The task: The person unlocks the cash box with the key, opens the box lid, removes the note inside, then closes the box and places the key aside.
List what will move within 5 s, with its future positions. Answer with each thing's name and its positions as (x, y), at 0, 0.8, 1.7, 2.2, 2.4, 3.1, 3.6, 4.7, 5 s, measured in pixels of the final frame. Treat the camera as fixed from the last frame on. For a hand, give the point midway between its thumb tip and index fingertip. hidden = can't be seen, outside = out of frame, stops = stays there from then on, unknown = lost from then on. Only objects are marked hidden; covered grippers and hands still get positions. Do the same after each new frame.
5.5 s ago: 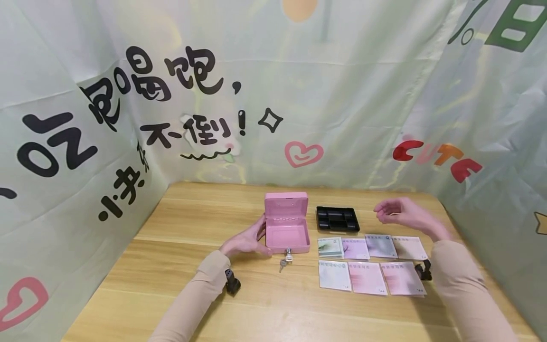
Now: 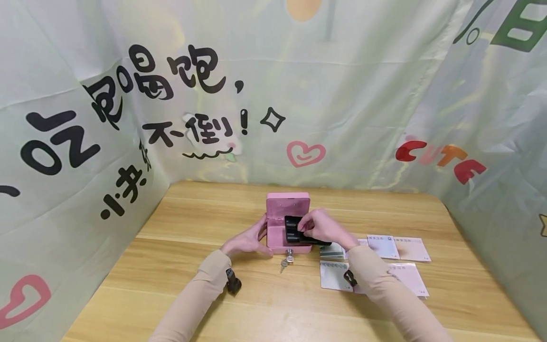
black coin tray: (305, 231) (290, 231) (288, 234) (287, 234) (287, 234) (276, 235) stops
right hand: (307, 234) (291, 232) (290, 235) (288, 236) (285, 234) (286, 224) (301, 215) (301, 205) (300, 208)

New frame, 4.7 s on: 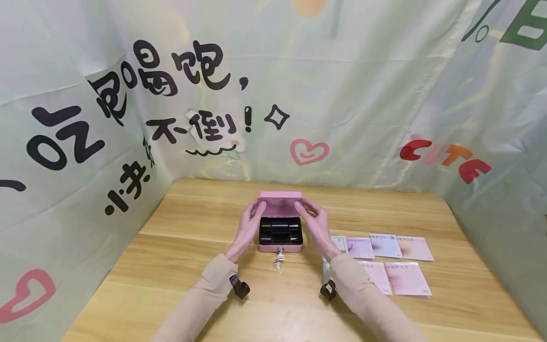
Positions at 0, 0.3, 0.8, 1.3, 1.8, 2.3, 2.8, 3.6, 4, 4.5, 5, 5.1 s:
small silver keys on a ring: (279, 260) (279, 260) (279, 260) (279, 260) (279, 260) (279, 260) (279, 260) (287, 252) stops
left hand: (267, 202) (263, 205) (263, 214) (261, 226) (260, 234) (259, 233) (265, 226) (270, 227) stops
right hand: (304, 203) (303, 206) (303, 214) (303, 228) (302, 234) (302, 232) (301, 232) (304, 235) (296, 243) (292, 247) stops

